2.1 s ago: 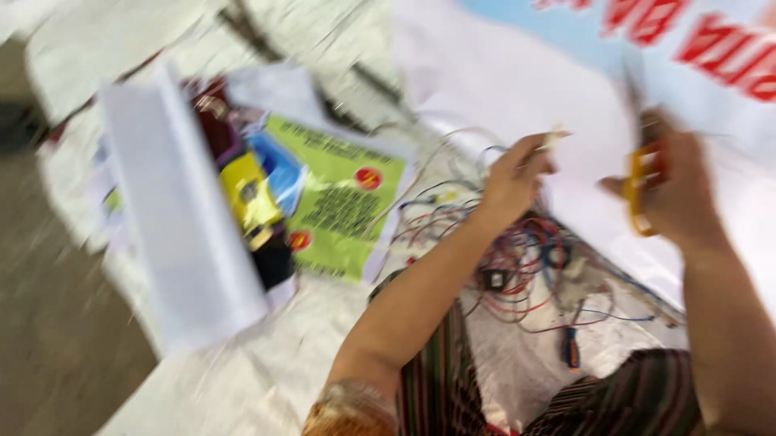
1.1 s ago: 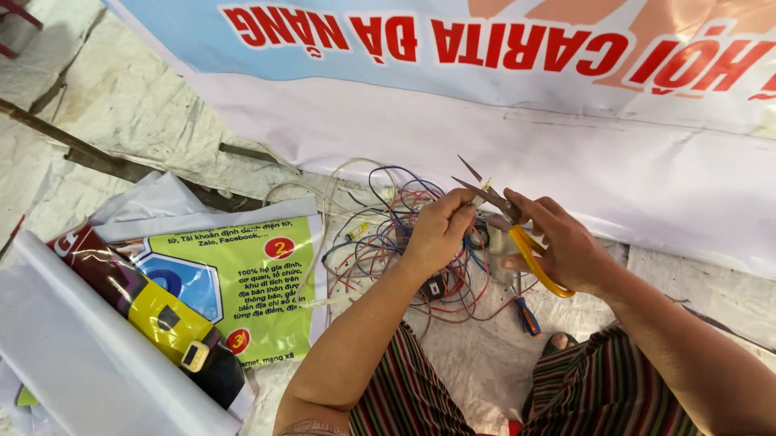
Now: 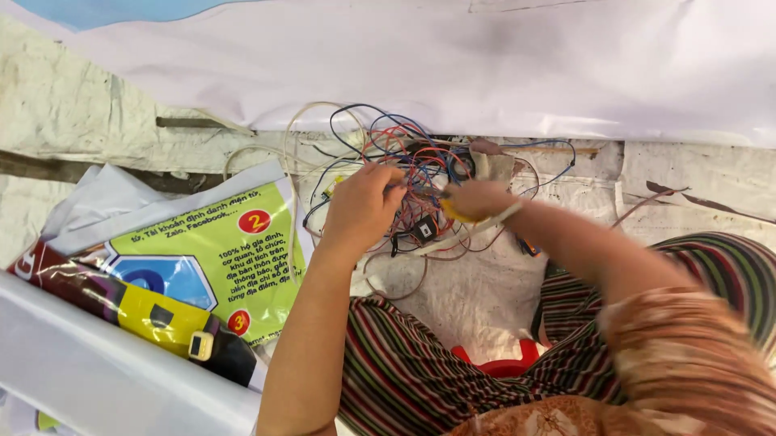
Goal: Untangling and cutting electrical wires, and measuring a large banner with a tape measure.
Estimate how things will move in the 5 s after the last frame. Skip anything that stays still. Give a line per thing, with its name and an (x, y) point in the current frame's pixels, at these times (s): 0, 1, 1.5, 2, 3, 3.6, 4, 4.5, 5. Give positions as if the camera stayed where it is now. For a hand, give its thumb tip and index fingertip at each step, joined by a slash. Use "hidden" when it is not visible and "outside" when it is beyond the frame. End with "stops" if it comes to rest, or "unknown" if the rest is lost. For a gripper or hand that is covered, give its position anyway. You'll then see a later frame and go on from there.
yellow-handled scissors: (450, 207) (424, 238) stops
white electrical cable: (443, 240) (424, 229) (436, 225) (440, 211) (433, 210) stops
grey cloth rag: hidden (473, 164) outside (552, 36) (374, 193) (369, 189) (363, 193) (373, 199) (391, 211)
tangle of red and blue wires: (412, 182) (412, 182) (412, 182) (412, 182) (412, 182) (412, 182) (412, 182) (433, 181) (423, 173)
left hand: (402, 191)/(402, 179) (408, 237)/(406, 216) (414, 243)/(414, 220) (415, 234)/(412, 211) (369, 177)/(359, 173) (345, 184)/(347, 149) (333, 196)/(351, 168) (340, 197)/(343, 178) (358, 196)/(341, 174)
right hand: (445, 213)/(447, 199) (475, 163)/(485, 162) outside (550, 63)/(544, 21) (518, 181)/(525, 172) (475, 219)/(480, 209) (450, 236)/(450, 217) (432, 241)/(425, 214) (430, 230)/(431, 222)

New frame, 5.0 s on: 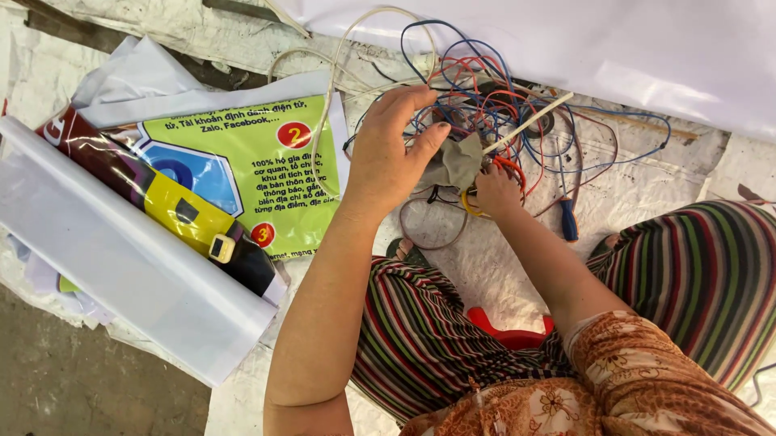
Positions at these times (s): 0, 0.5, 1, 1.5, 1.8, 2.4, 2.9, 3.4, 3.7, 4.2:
yellow-handled scissors: (470, 200) (470, 160) (450, 184) (450, 184) (450, 184) hidden hidden hidden hidden hidden
black and orange tape measure: hidden hidden hidden (485, 147) (586, 159) outside outside outside outside outside
tangle of red and blue wires: (491, 121) (494, 117) (487, 118) (495, 157) stops
left hand: (449, 125)/(434, 94) (430, 123)/(432, 96) (428, 125)/(423, 97) (436, 112)/(423, 100) (544, 160)/(546, 89) outside outside outside outside outside
right hand: (478, 188)/(480, 179) (459, 155)/(479, 144) (473, 184)/(470, 168) (482, 193)/(461, 119) (634, 258)/(602, 58) outside outside outside outside outside

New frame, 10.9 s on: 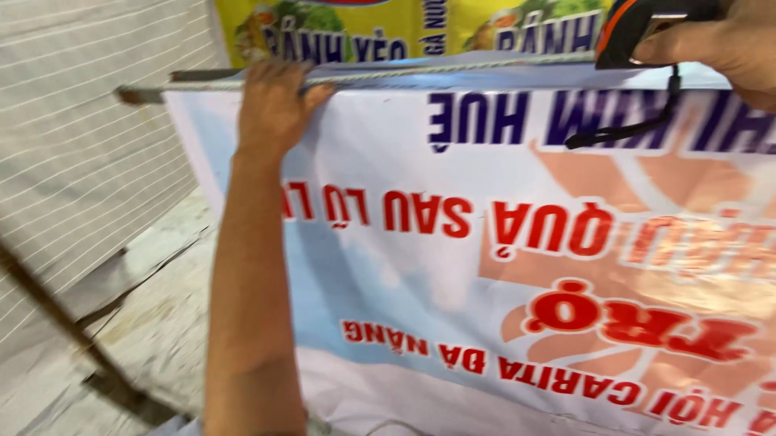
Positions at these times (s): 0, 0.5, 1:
black and orange tape measure: (649, 30) outside outside
left hand: (334, 88)/(312, 65) (311, 88)/(302, 91) (476, 71)/(473, 15)

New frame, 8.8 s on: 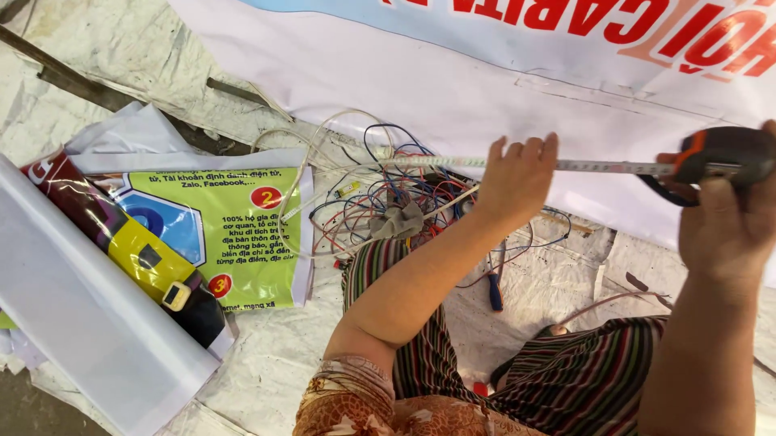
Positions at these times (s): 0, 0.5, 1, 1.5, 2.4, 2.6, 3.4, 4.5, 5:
black and orange tape measure: (721, 157) outside outside outside (559, 233) (555, 237) (607, 225) (458, 187) (363, 114)
left hand: (538, 170)/(553, 134) (483, 172)/(482, 145) (468, 142)/(463, 143) (454, 172)/(438, 181) (519, 219)/(505, 216) (517, 226)/(500, 221) (455, 197)/(443, 203) (368, 136)/(374, 125) (307, 102)/(277, 103)

